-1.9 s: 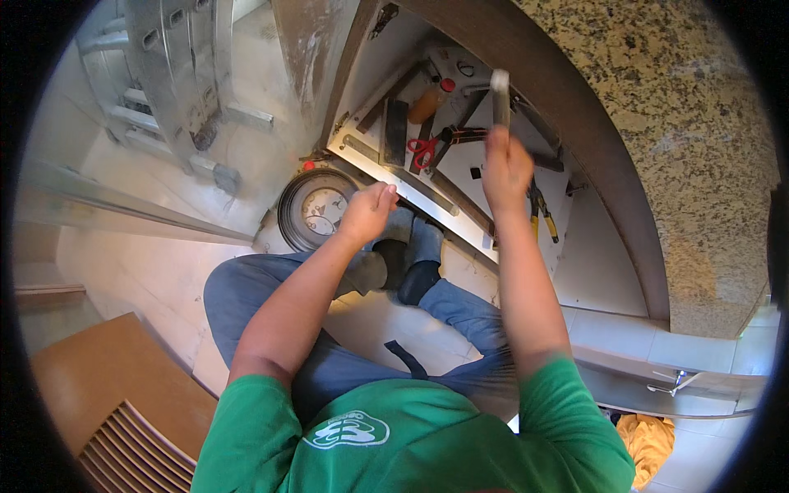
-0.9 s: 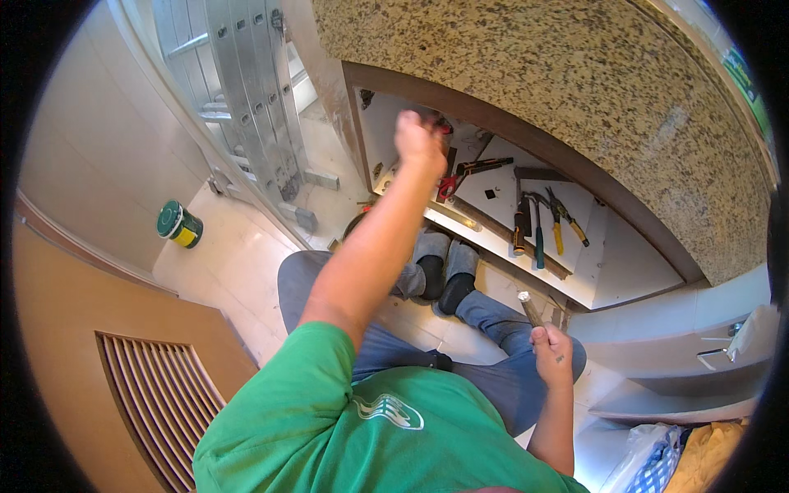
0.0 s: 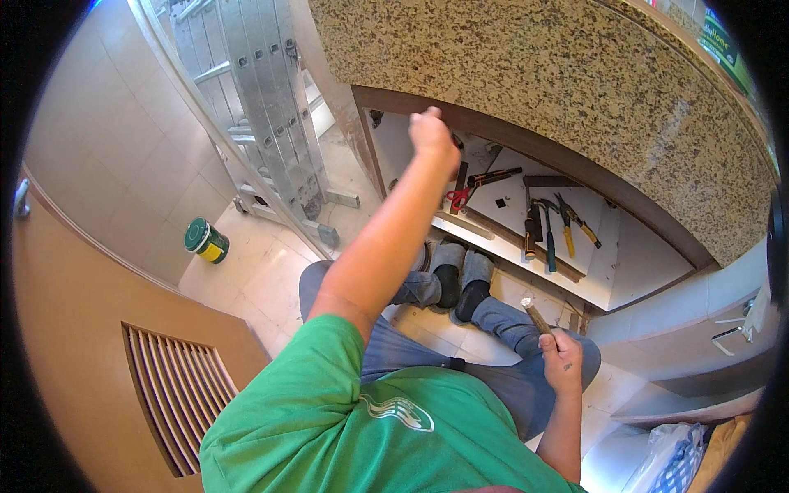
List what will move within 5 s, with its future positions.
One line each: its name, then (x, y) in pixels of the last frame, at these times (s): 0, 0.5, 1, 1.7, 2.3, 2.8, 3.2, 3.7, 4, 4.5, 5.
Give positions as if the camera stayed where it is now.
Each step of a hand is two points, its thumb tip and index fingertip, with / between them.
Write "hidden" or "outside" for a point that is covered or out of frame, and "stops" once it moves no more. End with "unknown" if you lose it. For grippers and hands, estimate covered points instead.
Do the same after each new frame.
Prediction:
metal file with black handle: (545, 329) (535, 331) (525, 332) (520, 333) (516, 338) (513, 342) (513, 346) (513, 350) (524, 343) (498, 310) (495, 276)
left hand: (434, 106)/(435, 103) (377, 135)/(359, 123) (364, 118)/(360, 117) (365, 111)/(360, 115) (364, 108)/(360, 111) (365, 112)/(370, 120) (363, 108)/(370, 114) (388, 147)/(383, 161) (370, 232)/(365, 206) (429, 296)/(426, 288) (385, 251)/(384, 216)
right hand: (541, 334)/(546, 346) (533, 337)/(540, 347) (524, 338)/(534, 347) (519, 339)/(529, 347) (510, 342)/(520, 349) (505, 345)/(516, 351) unknown

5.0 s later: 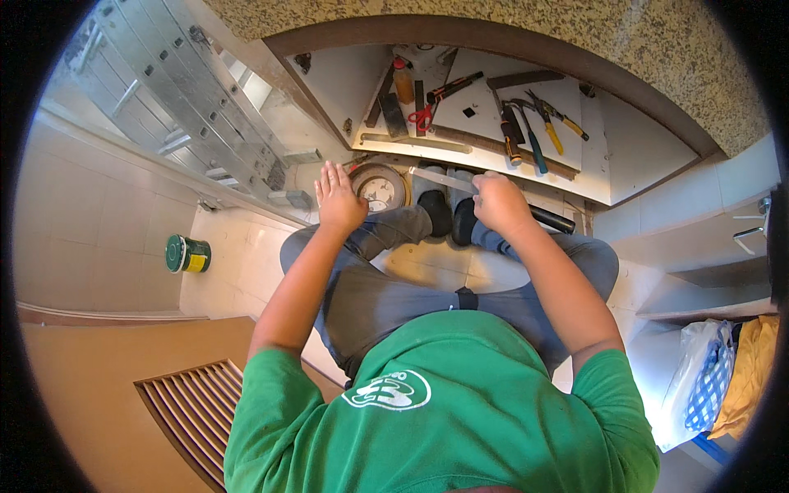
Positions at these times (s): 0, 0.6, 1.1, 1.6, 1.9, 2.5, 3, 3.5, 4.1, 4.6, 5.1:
metal file with black handle: (485, 192) (522, 228) (501, 260) (497, 225) (474, 134) (467, 105) (460, 105) stops
chisel with black and yellow handle: (507, 128) (507, 128) (507, 128) (507, 128) (507, 128) (507, 128) (507, 128) (513, 122) (523, 221) (532, 211) (536, 220)
left hand: (358, 197)/(345, 162) (317, 244)/(299, 226) (283, 270)/(297, 263) (418, 224)/(401, 180) (430, 230)/(427, 219) (432, 229)/(430, 221) (435, 231)/(433, 222) (435, 235)/(429, 226) (416, 238)/(403, 248) (294, 249)/(279, 245) (464, 241)/(460, 191)
right hand: (480, 201)/(478, 194) (516, 213)/(511, 222) (491, 262)/(490, 253) (492, 240)/(492, 238) (479, 157)/(480, 154) (467, 110)/(482, 108) (500, 123)/(511, 127) (516, 154)/(528, 150) (510, 259)/(511, 248) (520, 243)/(523, 234) (531, 248)/(533, 246)

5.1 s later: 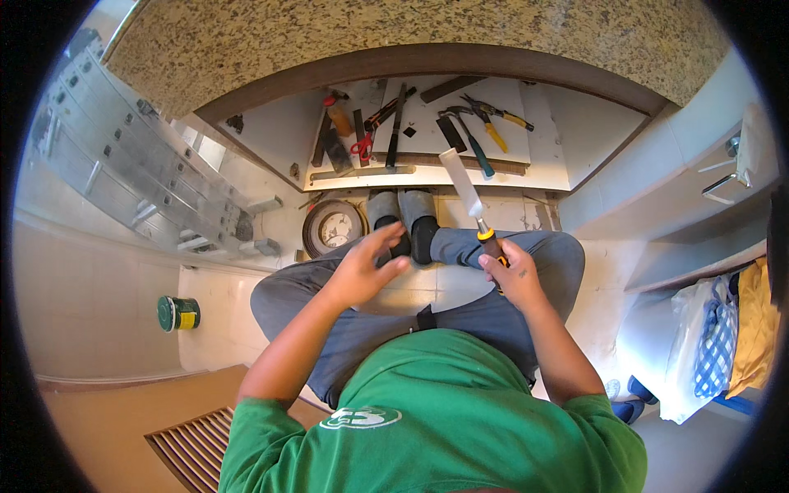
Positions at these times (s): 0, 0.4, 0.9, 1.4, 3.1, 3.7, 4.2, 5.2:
chisel with black and yellow handle: (482, 228) (466, 248) (508, 219) (535, 135) (543, 114) (555, 116) stops
left hand: (406, 266)/(394, 217) (423, 182)/(424, 189) (391, 265)/(393, 248) (393, 259)/(388, 276) (411, 261)/(406, 267) (566, 136)/(569, 123) (566, 122)/(562, 122) (565, 122)/(563, 124)
right hand: (480, 257)/(484, 254) (473, 279)/(477, 271) (512, 261)/(510, 251) (552, 161)/(564, 161) (565, 130)/(586, 140) (583, 138)/(605, 149) (593, 139)/(619, 151) (592, 138)/(622, 153)

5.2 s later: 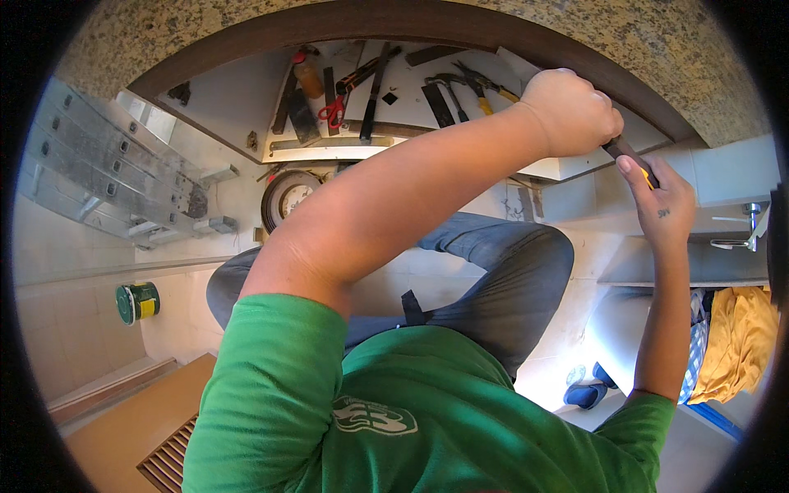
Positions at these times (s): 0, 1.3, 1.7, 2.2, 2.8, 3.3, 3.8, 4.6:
chisel with black and yellow handle: (587, 118) (580, 114) (573, 110) (562, 115) (555, 111) (553, 105) (547, 104) (505, 89)
left hand: (595, 132)/(590, 132) (581, 122)/(574, 117) (577, 119)/(568, 114) (571, 128)/(563, 124) (565, 126)/(560, 119) (566, 117)/(557, 113) (554, 113)/(543, 107) (515, 102)/(511, 98)
right hand: (624, 160)/(646, 181) (608, 144)/(632, 160) (601, 143)/(628, 160) (601, 160)/(624, 173) (601, 159)/(621, 171) (594, 147)/(616, 155) (584, 142)/(608, 153) (552, 132)/(577, 135)

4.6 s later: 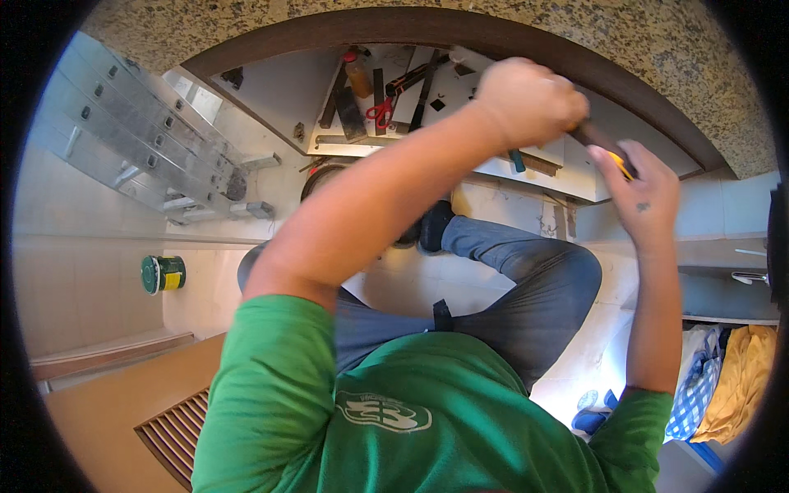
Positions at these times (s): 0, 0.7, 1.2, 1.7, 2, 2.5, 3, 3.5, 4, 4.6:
chisel with black and yellow handle: (550, 106) (584, 125) (566, 118) (569, 121) (551, 114) (544, 120) (571, 190) (544, 239) (527, 246) (524, 243)
left hand: (559, 120)/(555, 115) (585, 142)/(581, 135) (581, 135)/(576, 129) (579, 131)/(571, 125) (570, 124)/(561, 120) (555, 128)/(548, 124) (492, 107)/(468, 101) (369, 73)/(378, 76) (324, 67)/(336, 65) (402, 82)/(402, 96)
right hand: (592, 151)/(614, 156) (618, 178)/(636, 186) (614, 169)/(633, 175) (605, 161)/(628, 169) (598, 161)/(620, 167) (585, 163)/(609, 168) (595, 226)/(610, 236) (562, 270)/(574, 286) (544, 274)/(555, 285) (541, 273)/(549, 279)

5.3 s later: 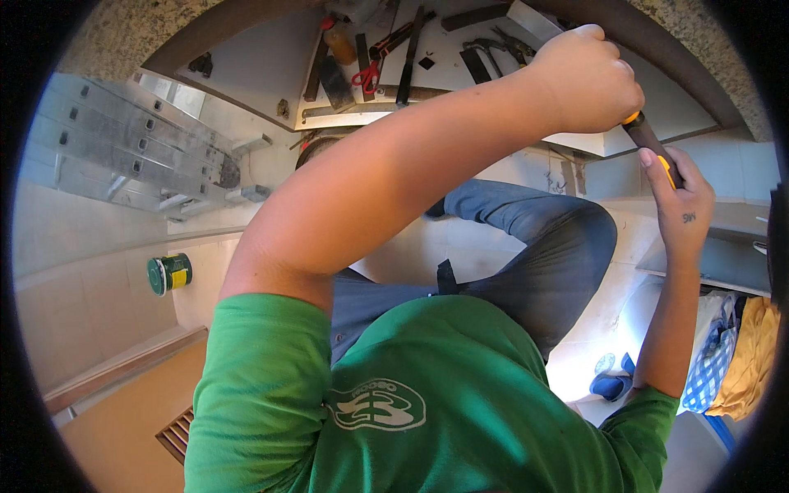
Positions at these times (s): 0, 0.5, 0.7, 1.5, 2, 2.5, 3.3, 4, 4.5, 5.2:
chisel with black and yellow handle: (609, 91) (618, 86) (608, 77) (616, 80) (602, 71) (605, 77) (577, 64) (553, 53) (555, 54) (555, 80)
left hand: (609, 106)/(604, 104) (617, 94)/(613, 96) (609, 87)/(604, 90) (612, 89)/(605, 90) (607, 85)/(599, 83) (604, 85)/(594, 82) (581, 74)/(574, 71) (568, 62)/(559, 59) (559, 60)/(550, 57) (560, 94)/(551, 90)
right hand: (642, 149)/(657, 155) (656, 136)/(671, 147) (650, 127)/(667, 138) (656, 133)/(672, 145) (651, 128)/(668, 139) (641, 121)/(663, 140) (624, 115)/(649, 122) (610, 103)/(637, 108) (594, 97)/(625, 108) (605, 149)/(611, 119)

